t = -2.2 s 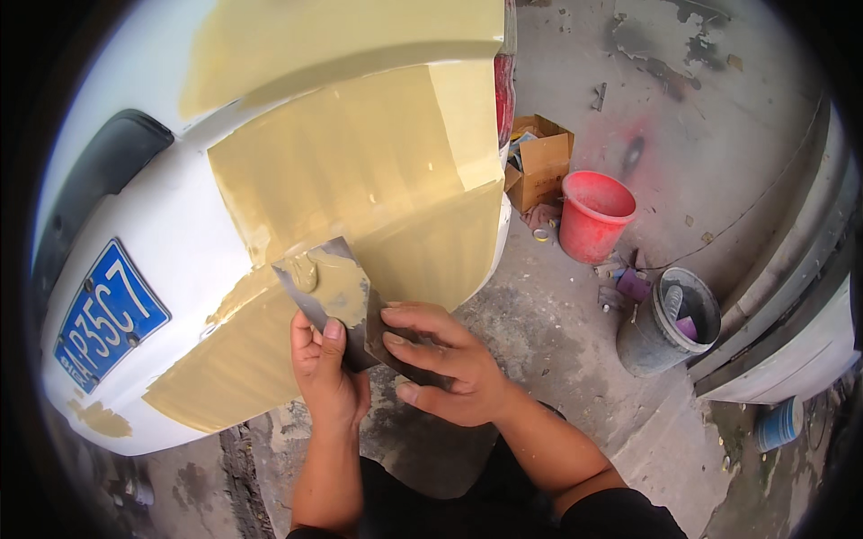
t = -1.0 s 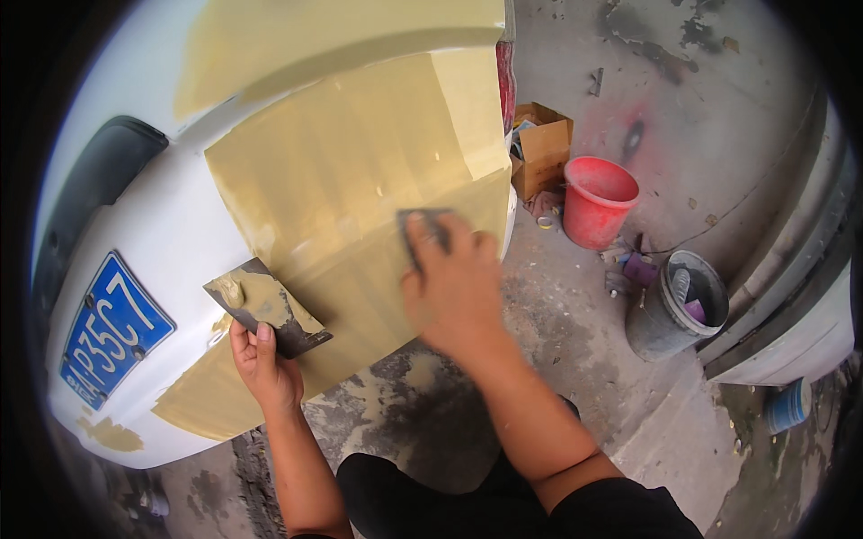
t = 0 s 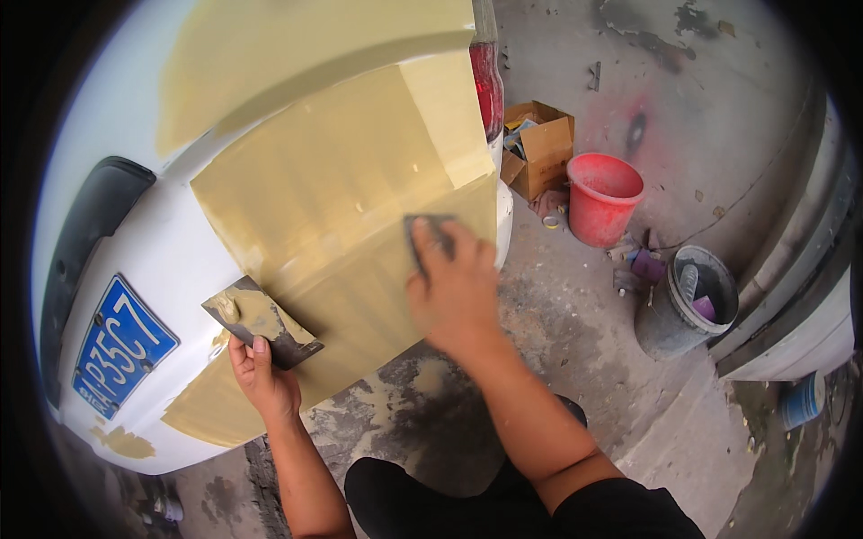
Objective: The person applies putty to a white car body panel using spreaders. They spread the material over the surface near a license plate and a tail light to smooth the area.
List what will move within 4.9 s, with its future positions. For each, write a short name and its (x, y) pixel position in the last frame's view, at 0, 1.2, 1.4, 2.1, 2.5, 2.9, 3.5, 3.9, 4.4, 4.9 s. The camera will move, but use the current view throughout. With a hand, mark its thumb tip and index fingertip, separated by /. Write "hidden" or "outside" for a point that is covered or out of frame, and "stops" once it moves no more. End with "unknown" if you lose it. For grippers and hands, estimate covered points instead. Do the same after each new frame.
metal spreader with putty blob: (262, 322) (458, 322) (461, 345) (443, 324) (325, 305) (290, 297) stops
dark metal putty spreader: (427, 241) (496, 313) (522, 297) (493, 279) (521, 198) (451, 83) (439, 81) (431, 104) (451, 158) (462, 186)
left hand: (258, 339)/(245, 317) (455, 354)/(453, 318) (452, 366)/(454, 337) (438, 347)/(427, 318) (322, 324)/(310, 304) (284, 312)/(270, 291) (287, 316)/(274, 295) unknown
right hand: (423, 274)/(424, 226) (507, 320)/(497, 290) (546, 295)/(535, 257) (517, 321)/(490, 300) (532, 239)/(513, 195) (464, 121)/(450, 75) (454, 115)/(439, 73) (451, 140)/(431, 100) (472, 197)/(449, 154) (486, 217)/(462, 183)

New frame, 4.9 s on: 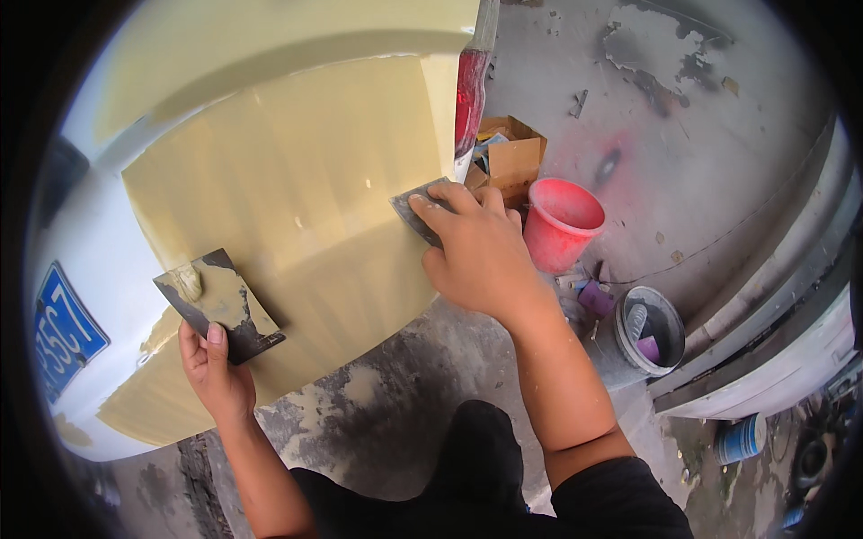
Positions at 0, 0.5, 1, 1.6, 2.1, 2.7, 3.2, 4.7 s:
metal spreader with putty blob: (220, 305) (227, 299) (312, 323) (233, 292) (235, 292) (240, 289) (275, 287) (255, 280)
dark metal putty spreader: (425, 209) (442, 250) (406, 347) (409, 85) (407, 209) (456, 187) (486, 277) (456, 82)
left hand: (213, 328)/(200, 296) (221, 323)/(207, 294) (307, 355)/(293, 321) (227, 313)/(213, 285) (229, 318)/(211, 281) (232, 313)/(218, 280) (267, 316)/(247, 284) (248, 305)/(233, 272)
right hand: (444, 249)/(425, 206) (462, 287)/(446, 244) (426, 385)/(397, 362) (412, 132)/(416, 74) (419, 255)/(409, 202) (473, 223)/(463, 177) (482, 317)/(481, 266) (463, 125)/(456, 78)

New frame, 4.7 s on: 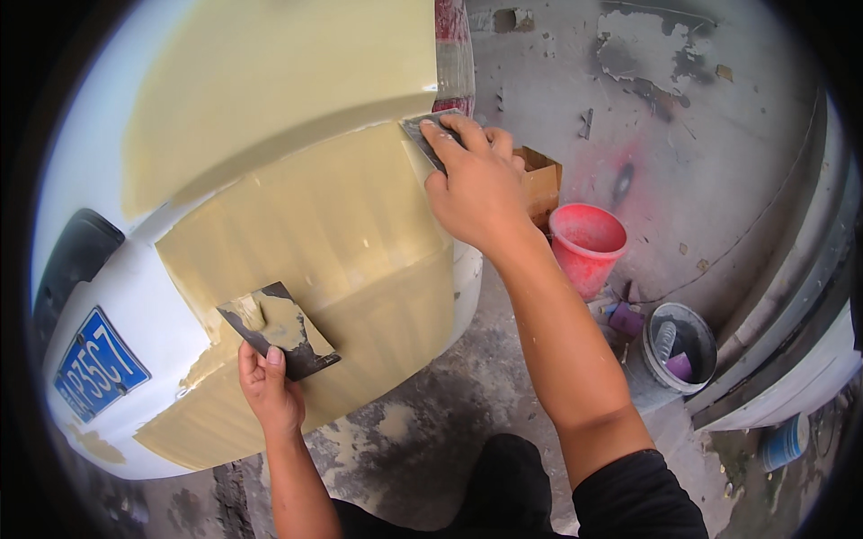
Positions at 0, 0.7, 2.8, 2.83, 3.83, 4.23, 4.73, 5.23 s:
metal spreader with putty blob: (279, 329) (279, 329) (281, 333) (282, 332) (277, 335) (279, 336) (358, 357) (372, 406)
dark metal putty spreader: (433, 137) (422, 139) (427, 136) (423, 139) (467, 236) (446, 173) (448, 385) (490, 258)
left hand: (273, 349)/(260, 322) (273, 351)/(262, 323) (277, 353)/(263, 326) (277, 353)/(264, 327) (271, 354)/(257, 326) (274, 356)/(261, 326) (348, 376)/(333, 351) (365, 418)/(357, 391)
right hand: (445, 178)/(433, 133) (438, 175)/(425, 133) (432, 177)/(428, 127) (430, 179)/(425, 130) (484, 267)/(471, 226) (466, 210)/(450, 171) (464, 410)/(444, 374) (496, 293)/(494, 262)

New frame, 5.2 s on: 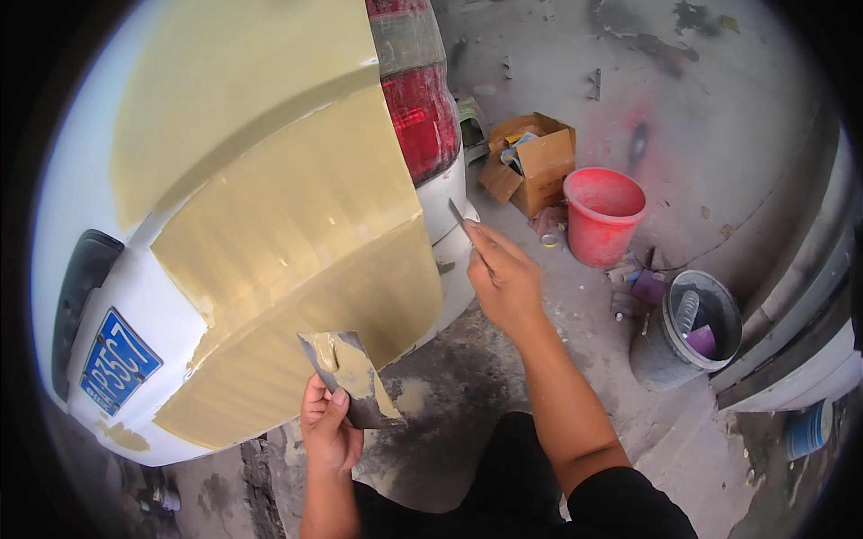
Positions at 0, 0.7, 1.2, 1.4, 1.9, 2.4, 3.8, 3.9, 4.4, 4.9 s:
metal spreader with putty blob: (349, 380) (322, 393) (376, 413) (365, 422) (327, 430) (324, 435) (283, 384) (283, 386) (362, 417) (245, 393)
dark metal putty spreader: (465, 226) (416, 107) (358, 351) (349, 362) (319, 376) (312, 380) (411, 385) (390, 407) (374, 379) (317, 312)
left hand: (341, 392)/(336, 366) (316, 408)/(308, 383) (361, 427)/(364, 393) (352, 436)/(355, 403) (320, 439)/(321, 409) (314, 442)/(315, 411) (285, 413)/(271, 378) (287, 414)/(271, 376) (348, 425)/(349, 394) (223, 395)/(241, 350)
right hand: (476, 262)/(469, 230) (431, 152)/(426, 118) (407, 201)/(421, 161) (361, 135)/(407, 95) (388, 245)/(433, 211) (392, 260)/(434, 219) (425, 383)/(416, 345) (411, 412)/(400, 375) (402, 392)/(387, 350) (377, 357)/(307, 320)

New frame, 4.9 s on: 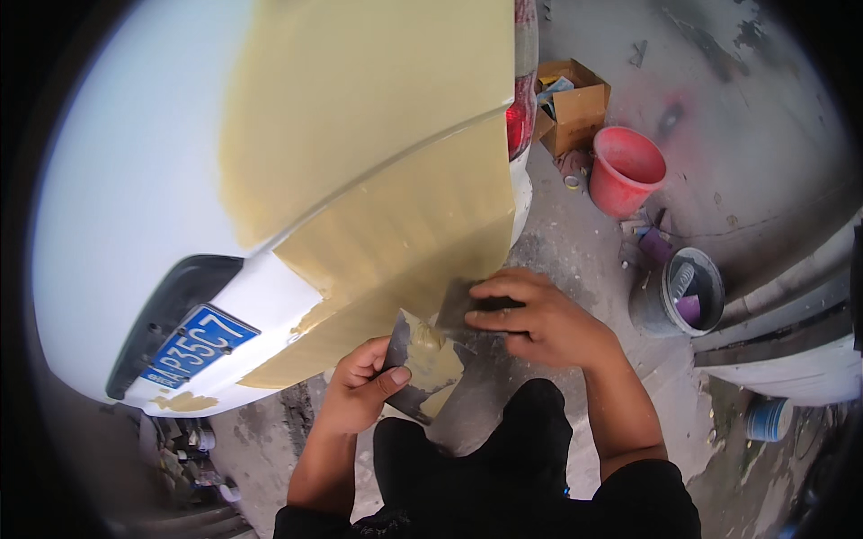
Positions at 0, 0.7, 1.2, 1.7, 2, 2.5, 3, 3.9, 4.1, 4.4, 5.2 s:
metal spreader with putty blob: (422, 365) (247, 254) hidden hidden hidden hidden hidden hidden hidden hidden hidden
dark metal putty spreader: (473, 307) (481, 324) (310, 302) (256, 295) (286, 293) (291, 295) (277, 283) (326, 238) (311, 265) (352, 221) (375, 228)
left hand: (403, 370)/(409, 335) (226, 302)/(219, 250) unknown
right hand: (511, 333)/(476, 318) (463, 373)/(466, 312) (320, 283)/(307, 258) (266, 263)/(270, 234) (292, 267)/(283, 248) (297, 267)/(290, 247) (296, 251)/(289, 232) (359, 192)/(325, 191) (337, 218)/(314, 205) (392, 181)/(358, 181) (410, 184)/(376, 179)

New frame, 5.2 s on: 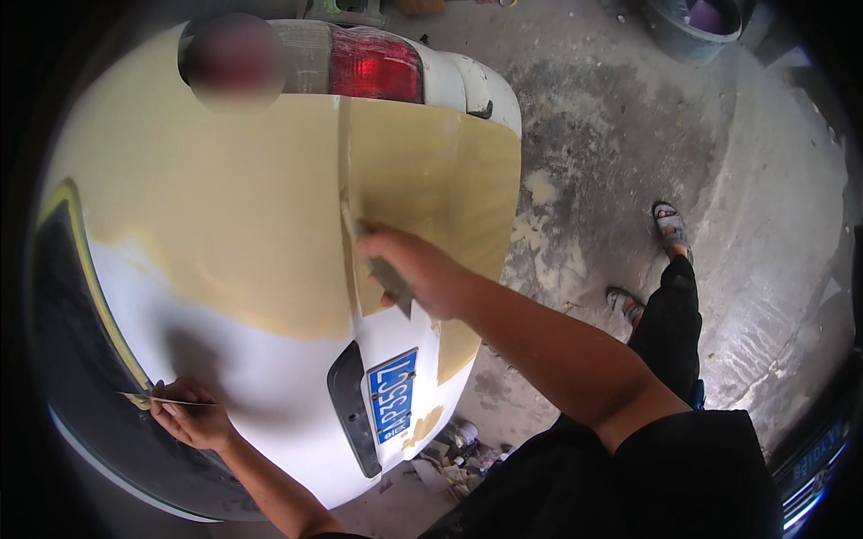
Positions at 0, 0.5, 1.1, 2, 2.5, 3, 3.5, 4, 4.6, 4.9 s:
metal spreader with putty blob: (166, 400) (168, 400) (166, 399) (171, 402) (170, 398) (172, 395) (278, 328) (281, 410) (297, 416) (305, 422)
dark metal putty spreader: (380, 267) (380, 248) (375, 236) (358, 161) (364, 150) (378, 167) (357, 316) (386, 167) (394, 150) (368, 169)
left hand: (167, 405)/(159, 381) (168, 404)/(160, 383) (168, 404)/(160, 383) (167, 404)/(161, 384) (167, 403)/(165, 380) (168, 401)/(165, 382) (281, 356)/(280, 338) (272, 431)/(272, 412) (286, 435)/(283, 416) (294, 436)/(289, 421)
right hand: (359, 233)/(351, 236) (364, 202)/(357, 221) (353, 186)/(345, 203) (346, 112)/(337, 144) (349, 99)/(341, 135) (359, 116)/(347, 145) (394, 371)/(347, 329) (379, 125)/(366, 155) (379, 110)/(369, 141) (354, 114)/(347, 149)

